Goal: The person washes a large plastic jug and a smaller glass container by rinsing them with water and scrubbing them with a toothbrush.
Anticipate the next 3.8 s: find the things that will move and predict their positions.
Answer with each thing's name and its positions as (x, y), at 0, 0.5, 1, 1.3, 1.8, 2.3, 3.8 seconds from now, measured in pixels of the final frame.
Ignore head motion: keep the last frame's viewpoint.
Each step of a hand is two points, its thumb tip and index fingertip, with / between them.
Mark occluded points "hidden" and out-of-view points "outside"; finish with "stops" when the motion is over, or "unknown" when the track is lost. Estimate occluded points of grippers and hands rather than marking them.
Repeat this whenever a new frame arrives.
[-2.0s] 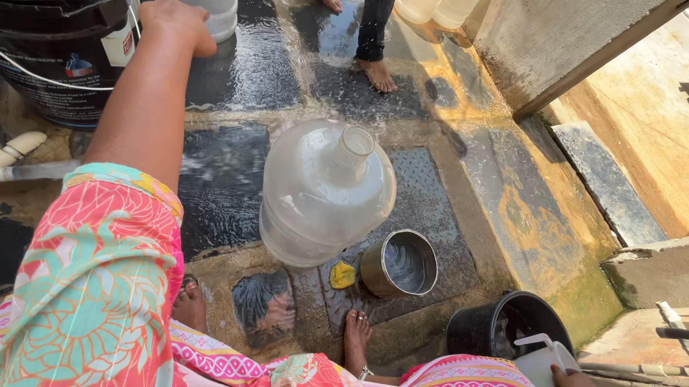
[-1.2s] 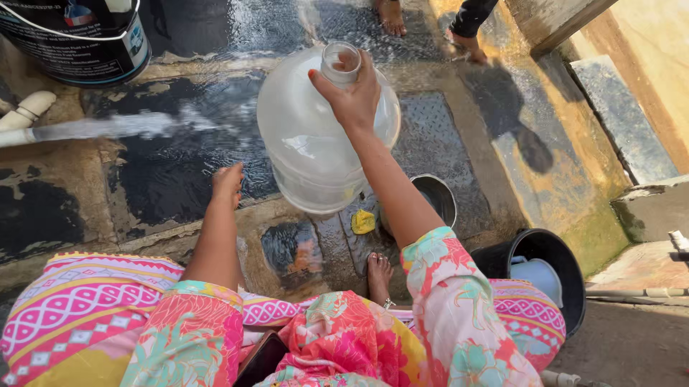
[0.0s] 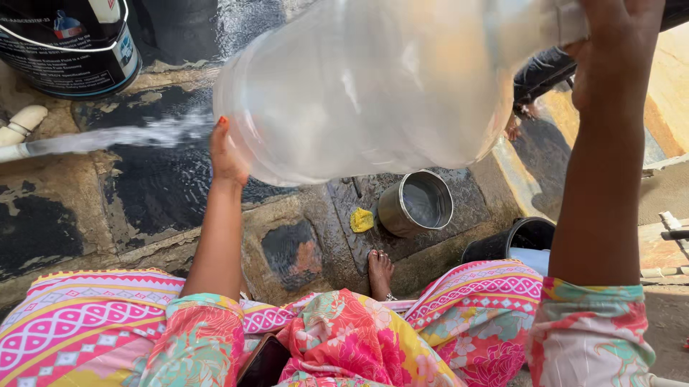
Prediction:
large clear plastic water jug: (377, 91) (298, 122) (316, 94) (320, 137) (355, 73) (310, 131) (304, 136)
left hand: (226, 117)/(241, 100) (243, 55)/(205, 43) (221, 51)/(209, 14) (259, 80)/(222, 82) (235, 19)/outside (244, 52)/(220, 62) (248, 76)/(205, 84)
right hand: outside (439, 168)/(422, 183) (490, 135)/(465, 127) (459, 160)/(434, 180) (513, 133)/(494, 120) (445, 165)/(428, 180) (438, 171)/(421, 184)

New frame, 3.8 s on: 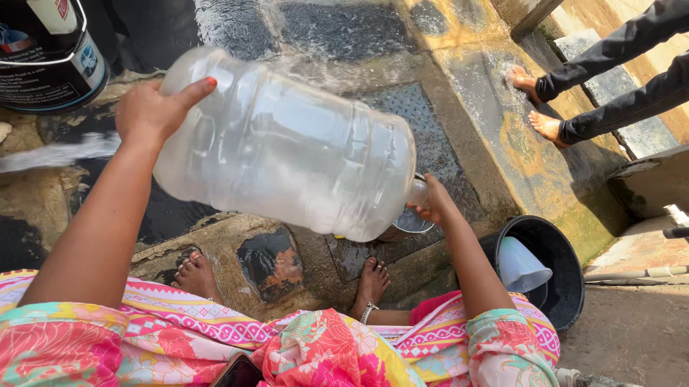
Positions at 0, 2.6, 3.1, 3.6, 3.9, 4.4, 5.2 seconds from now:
large clear plastic water jug: (289, 145) (428, 122) (478, 92) (471, 78) (439, 64) (408, 85) (454, 78)
left hand: (214, 92)/(174, 101) (410, 160)/(442, 35) (462, 130)/outside unknown
right hand: (428, 173)/(411, 187) (340, 189)/(332, 173) (343, 153)/(338, 135) (348, 152)/(346, 134) (351, 157)/(351, 140) (348, 153)/(352, 138) (400, 181)/(405, 170)

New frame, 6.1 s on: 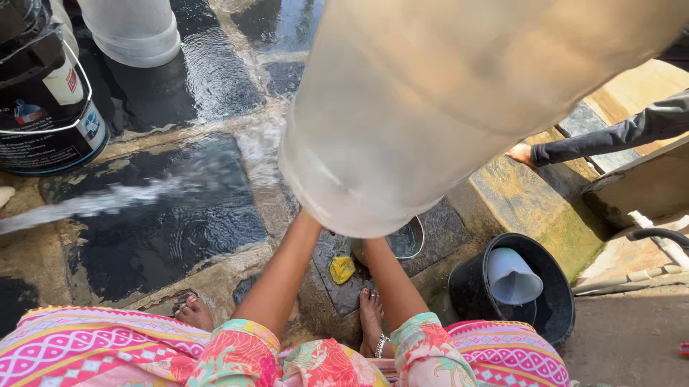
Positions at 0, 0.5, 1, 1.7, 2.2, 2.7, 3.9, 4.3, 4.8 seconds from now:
large clear plastic water jug: (441, 91) (419, 76) (421, 83) (315, 103) (471, 111) (255, 105) (381, 65) (366, 66) (397, 78)
left hand: (306, 175)/(332, 174) (322, 187)/(338, 185) (317, 188)/(334, 188) (195, 95)/(237, 91) (291, 143)/(313, 93) (157, 115)/(220, 94) (286, 162)/(310, 166) (286, 183)/(311, 193) (291, 190)/(315, 199)
right hand: (322, 180)/(332, 160) (342, 174)/(352, 157) (345, 178)/(360, 165) (324, 212)/(337, 189) (352, 192)/(366, 178) (313, 199)/(332, 171) (328, 176)/(338, 164) (328, 155)/(334, 145) (341, 151)/(349, 134)

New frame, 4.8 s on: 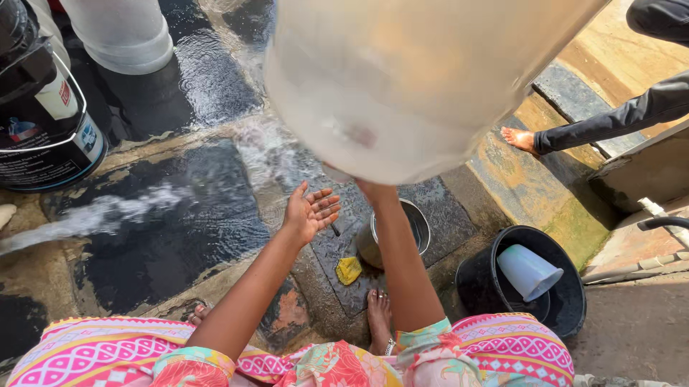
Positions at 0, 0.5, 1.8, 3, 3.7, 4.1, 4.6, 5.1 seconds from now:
large clear plastic water jug: (409, 70) (417, 82) (423, 95) (307, 118) (302, 129) (424, 95) (312, 118) hidden
left hand: (301, 187)/(325, 195) (288, 172)/(310, 181) (210, 107)/(249, 83) (182, 126)/(219, 89) (165, 116)/(217, 78) (246, 137)/(287, 95) (177, 119)/(222, 86) (256, 141)/(290, 100)
right hand: (355, 148)/(361, 129) (345, 199)/(342, 185) (351, 208)/(360, 184) (343, 200)/(356, 179) (341, 207)/(347, 185) (351, 194)/(360, 175) (338, 207)/(343, 185) unknown

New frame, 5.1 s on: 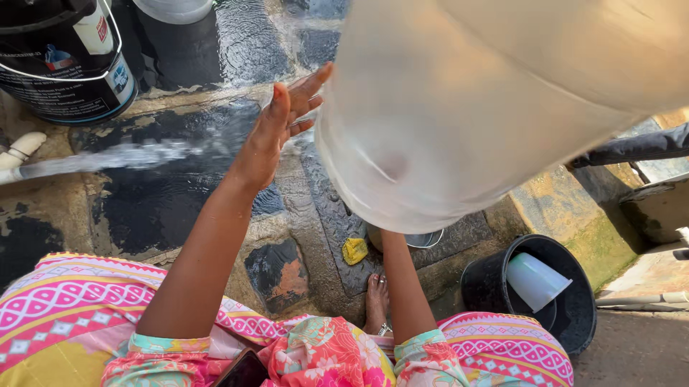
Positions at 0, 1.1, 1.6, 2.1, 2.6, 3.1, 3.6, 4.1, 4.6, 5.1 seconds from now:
large clear plastic water jug: hidden hidden (427, 98) (383, 95) (346, 92) (312, 90) (517, 103) (283, 88) (496, 78) (484, 81)
left hand: (273, 100)/(316, 69) (265, 77)/(289, 59) (278, 89)/(290, 71) (243, 78)/(275, 62) (319, 120)/(318, 84) (185, 66)/(216, 42) (286, 140)/(342, 82) (196, 76)/(222, 52) (286, 118)/(305, 111) (326, 164)/(341, 160)

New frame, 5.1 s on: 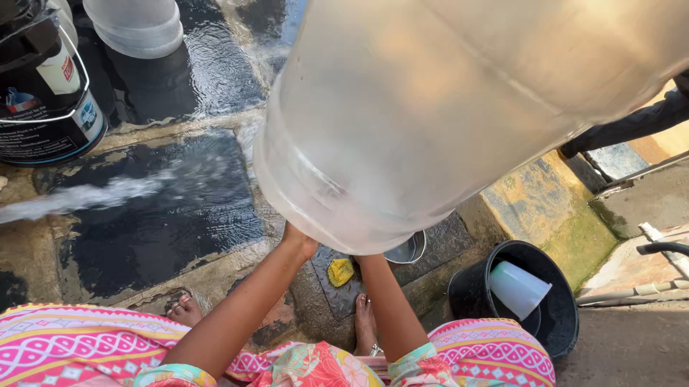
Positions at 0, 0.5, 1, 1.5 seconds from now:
large clear plastic water jug: (441, 102) (406, 114) (355, 100) (381, 130)
left hand: (304, 193)/(319, 187) (280, 189)/(297, 193) (246, 162)/(267, 164) (244, 162)/(235, 172)
right hand: (343, 210)/(348, 192) (449, 165)/(423, 144) (493, 170)/(437, 139) (426, 178)/(391, 157)

